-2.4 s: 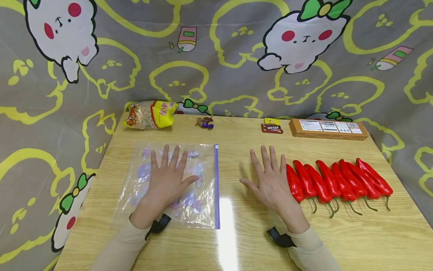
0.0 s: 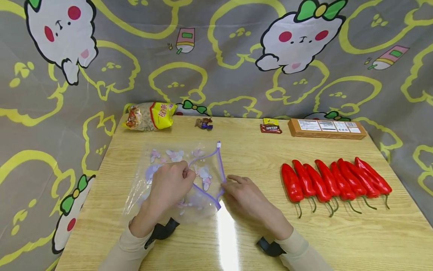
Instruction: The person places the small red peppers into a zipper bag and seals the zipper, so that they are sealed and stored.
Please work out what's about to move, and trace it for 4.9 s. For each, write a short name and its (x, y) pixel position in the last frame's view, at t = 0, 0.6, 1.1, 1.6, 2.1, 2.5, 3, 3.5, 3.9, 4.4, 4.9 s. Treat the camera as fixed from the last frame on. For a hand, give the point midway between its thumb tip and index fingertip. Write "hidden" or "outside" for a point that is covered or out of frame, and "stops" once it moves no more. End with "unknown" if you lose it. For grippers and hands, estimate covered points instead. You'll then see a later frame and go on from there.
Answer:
clear printed zipper bag with purple seal: (175, 183) (166, 184) (166, 184) (165, 184) (164, 184) (163, 185) stops
red pepper: (292, 183) (292, 183) (288, 180) (263, 175) (217, 178) (202, 184) (180, 188) stops
red pepper: (304, 179) (304, 179) (304, 179) (304, 179) (304, 179) (304, 179) (304, 179) (304, 179) (300, 177) (284, 174) (217, 175)
left hand: (192, 177) (200, 177) (201, 178) (202, 179) (203, 179) (204, 179) (203, 179) stops
right hand: (230, 190) (247, 180) (296, 185) (273, 177) (231, 178) (212, 186) (210, 190) (287, 174) (312, 186) (297, 178) (236, 177)

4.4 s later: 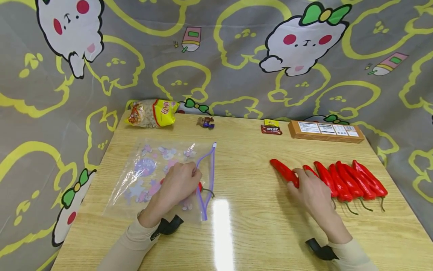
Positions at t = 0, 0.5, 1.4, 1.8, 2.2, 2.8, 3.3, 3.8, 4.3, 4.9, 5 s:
red pepper: (286, 173) (221, 172) (184, 176) (185, 175) (185, 175) (185, 175) (185, 175) hidden hidden hidden hidden
red pepper: (311, 174) (311, 174) (311, 174) (311, 174) (310, 176) (310, 177) (256, 169) (217, 164) (187, 162) stops
right hand: (297, 178) (238, 176) (206, 177) (226, 174) (299, 166) (318, 179) (260, 167) (227, 166) (209, 165) (214, 167) (230, 166)

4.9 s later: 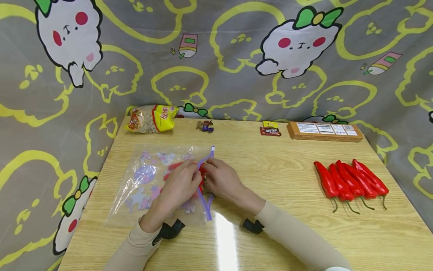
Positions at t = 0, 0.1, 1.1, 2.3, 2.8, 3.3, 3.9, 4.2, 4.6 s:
red pepper: (327, 180) (327, 180) (320, 172) (193, 201) (186, 203) stops
red pepper: (340, 183) (340, 183) (340, 183) (340, 183) (340, 183) (335, 178) (332, 175) (301, 164) (228, 181)
right hand: (214, 170) (230, 168) (329, 177) (212, 197) (204, 198) (312, 163) (340, 179) (309, 164) (240, 181)

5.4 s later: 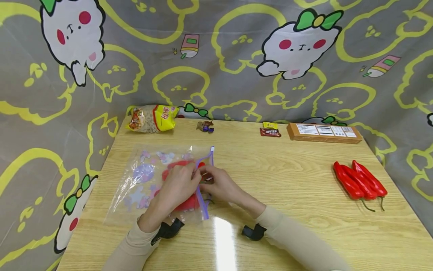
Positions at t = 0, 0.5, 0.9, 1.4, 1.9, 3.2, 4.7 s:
red pepper: (348, 181) (348, 181) (348, 181) (342, 177) (329, 170) (199, 182) hidden
red pepper: (361, 182) (361, 182) (361, 182) (361, 182) (361, 182) (361, 182) (348, 177)
right hand: (203, 180) (219, 174) (321, 162) (354, 181) (334, 172) (209, 181) (354, 178)

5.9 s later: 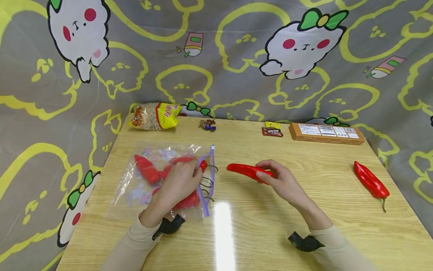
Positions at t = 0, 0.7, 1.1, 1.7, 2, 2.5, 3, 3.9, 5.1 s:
red pepper: (250, 172) (206, 173) (185, 166) hidden hidden hidden hidden hidden hidden
red pepper: (371, 181) (371, 181) (371, 181) (371, 181) (371, 181) (364, 173) (328, 175) (212, 181) hidden
right hand: (264, 169) (215, 172) (203, 170) (220, 170) (294, 157) (368, 170) unknown

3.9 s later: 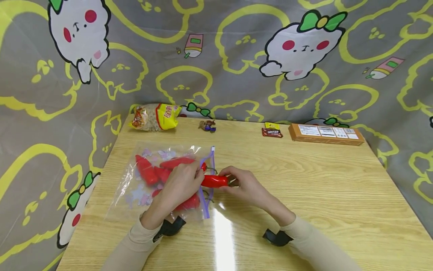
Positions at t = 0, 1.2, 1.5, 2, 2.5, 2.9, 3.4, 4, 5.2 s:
clear printed zipper bag with purple seal: (164, 182) (164, 183) (169, 185) (180, 193) (200, 195) (219, 188) (232, 168) (224, 167) (222, 166)
left hand: (206, 173) (208, 176) (216, 185) (225, 198) (221, 238) (222, 242) (194, 168) (183, 134) (293, 141)
right hand: (227, 181) (221, 174) (241, 162) (241, 171) (261, 172) (278, 158) (301, 141) (295, 135) (296, 141)

